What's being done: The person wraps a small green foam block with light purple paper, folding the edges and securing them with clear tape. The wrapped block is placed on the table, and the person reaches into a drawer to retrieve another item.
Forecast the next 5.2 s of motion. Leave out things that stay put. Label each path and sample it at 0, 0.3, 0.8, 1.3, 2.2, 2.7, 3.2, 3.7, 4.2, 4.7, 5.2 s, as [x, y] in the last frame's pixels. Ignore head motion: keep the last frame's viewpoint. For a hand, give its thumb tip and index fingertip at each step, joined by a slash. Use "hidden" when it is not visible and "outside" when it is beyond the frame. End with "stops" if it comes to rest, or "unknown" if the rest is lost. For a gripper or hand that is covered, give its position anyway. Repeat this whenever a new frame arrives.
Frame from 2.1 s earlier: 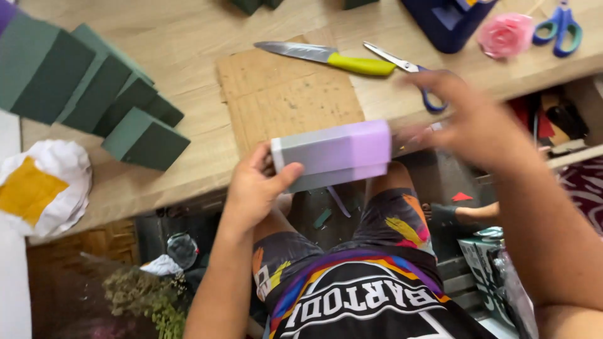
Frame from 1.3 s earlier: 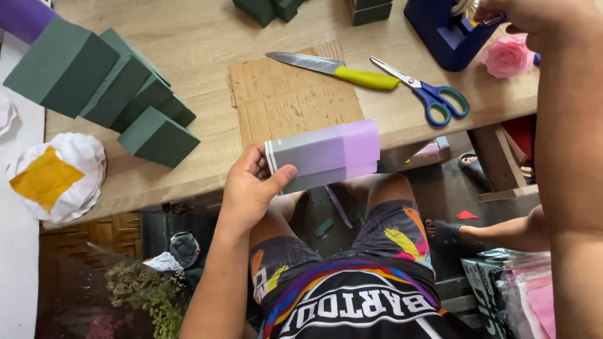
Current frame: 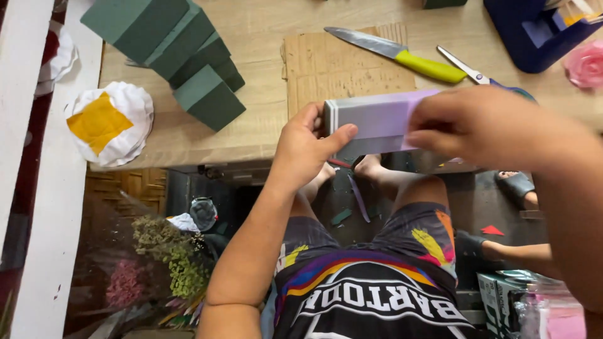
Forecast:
green foam block wrapped in light purple paper: [382, 124] [365, 126] [370, 127] [378, 134] [357, 137] [355, 130] [374, 127] [352, 126] [351, 129] [352, 129] [370, 133]
left hand: [353, 129]/[341, 117] [348, 134]/[336, 122] [352, 136]/[341, 123] [350, 135]/[339, 125] [324, 144]/[320, 126] [323, 135]/[319, 118] [340, 130]/[333, 113] [348, 135]/[349, 120] [346, 140]/[350, 124] [346, 140]/[352, 125] [350, 148]/[347, 120]
right hand: [418, 142]/[419, 139] [378, 142]/[388, 135] [377, 142]/[399, 135] [386, 150]/[416, 106] [571, 4]/[578, 5] [594, 36]/[594, 40] [510, 65]/[512, 61] [356, 152]/[360, 143] [355, 152]/[366, 146] [353, 150]/[372, 144] [364, 151]/[407, 141]

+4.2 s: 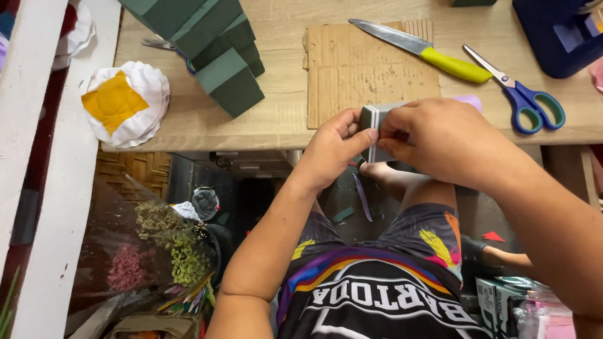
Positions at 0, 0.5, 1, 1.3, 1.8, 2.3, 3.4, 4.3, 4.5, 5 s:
green foam block wrapped in light purple paper: [381, 122] [381, 122] [400, 127] [405, 125] [414, 101] [393, 86] [387, 83] [386, 86] [386, 83] [385, 89]
left hand: [375, 133]/[379, 117] [375, 133]/[381, 119] [380, 140]/[376, 113] [368, 137]/[366, 108] [369, 133]/[361, 104] [376, 112]/[361, 61] [377, 107]/[377, 77] [382, 85]/[377, 82] [380, 82]/[376, 74] [388, 77]/[376, 63]
right hand: [383, 145]/[394, 141] [380, 143]/[400, 138] [392, 145]/[437, 138] [415, 140]/[454, 131] [412, 147]/[421, 114] [389, 113]/[406, 69] [399, 91]/[406, 81] [397, 84]/[405, 80] [396, 81]/[406, 65] [394, 82]/[393, 61]

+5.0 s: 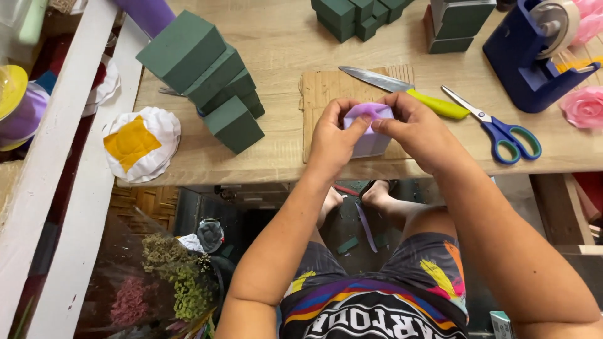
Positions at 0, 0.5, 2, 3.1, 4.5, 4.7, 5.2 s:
left hand: [370, 119]/[359, 107] [371, 118]/[365, 108] [370, 137]/[366, 130] [370, 133]/[362, 124] [370, 134]/[362, 113] stops
right hand: [375, 123]/[374, 106] [378, 119]/[376, 110] [382, 134]/[379, 129] [396, 131]/[395, 109] [573, 49]/[572, 57] outside [575, 87]/[581, 95]

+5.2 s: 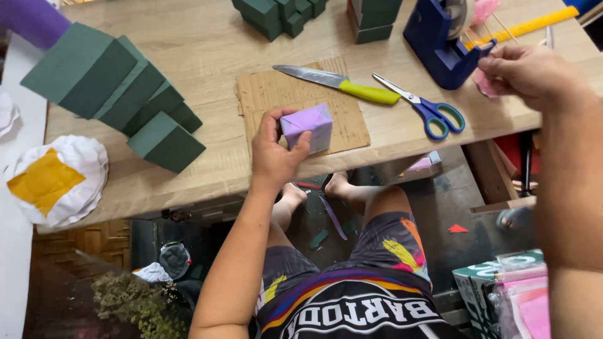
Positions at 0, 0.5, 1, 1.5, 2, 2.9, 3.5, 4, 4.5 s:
green foam block wrapped in light purple paper: [307, 128] [299, 121] [293, 121] [300, 120] [299, 119] [301, 118] [303, 121] [306, 122] [300, 122]
left hand: [308, 135]/[294, 114] [305, 130]/[282, 115] [308, 127]/[280, 113] [306, 130]/[296, 112] [302, 131]/[295, 111] [311, 126]/[296, 112] [308, 130]/[295, 117] stops
right hand: [481, 64]/[487, 70] [369, 105]/[374, 117] [304, 119]/[316, 126] [310, 119]/[318, 138] [310, 127]/[315, 137] [321, 134]/[325, 126] [473, 40]/[470, 42] [489, 53]/[493, 59] [477, 80]/[487, 81]

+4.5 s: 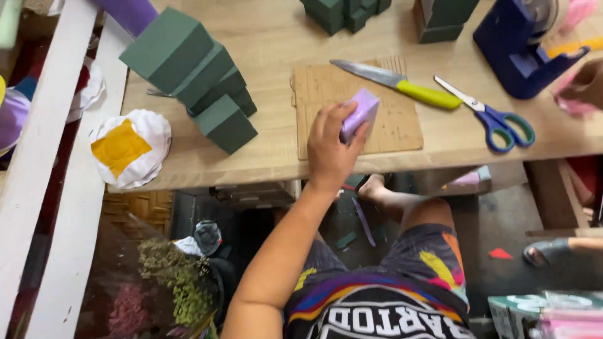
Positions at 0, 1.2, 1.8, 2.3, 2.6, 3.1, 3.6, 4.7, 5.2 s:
left hand: [366, 126]/[354, 109] [372, 122]/[343, 100] [371, 122]/[344, 100] [370, 121]/[345, 100] [370, 121]/[343, 100] [372, 122]/[345, 100] [369, 124]/[339, 105] stops
right hand: [553, 91]/[565, 94] [356, 84]/[371, 102] [355, 90]/[381, 110] [373, 103]/[373, 115] [370, 104]/[370, 109] [367, 93]/[358, 92] [485, 9]/[491, 15] [576, 70]/[579, 78] [573, 86]/[580, 86]

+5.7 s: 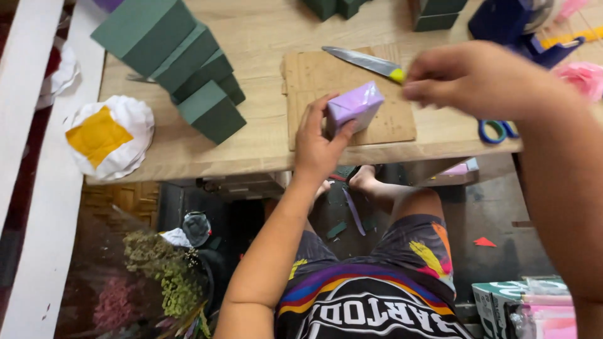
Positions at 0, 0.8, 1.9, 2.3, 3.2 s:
green foam block wrapped in light purple paper: [355, 108] [341, 117] [348, 103] [350, 104] [352, 110]
left hand: [354, 123]/[337, 96] [351, 122]/[336, 98] [349, 123]/[328, 89] stops
right hand: [406, 93]/[414, 102] [336, 102]/[360, 109] [364, 122]/[371, 124] [351, 112]/[376, 112] [357, 125]/[371, 77]

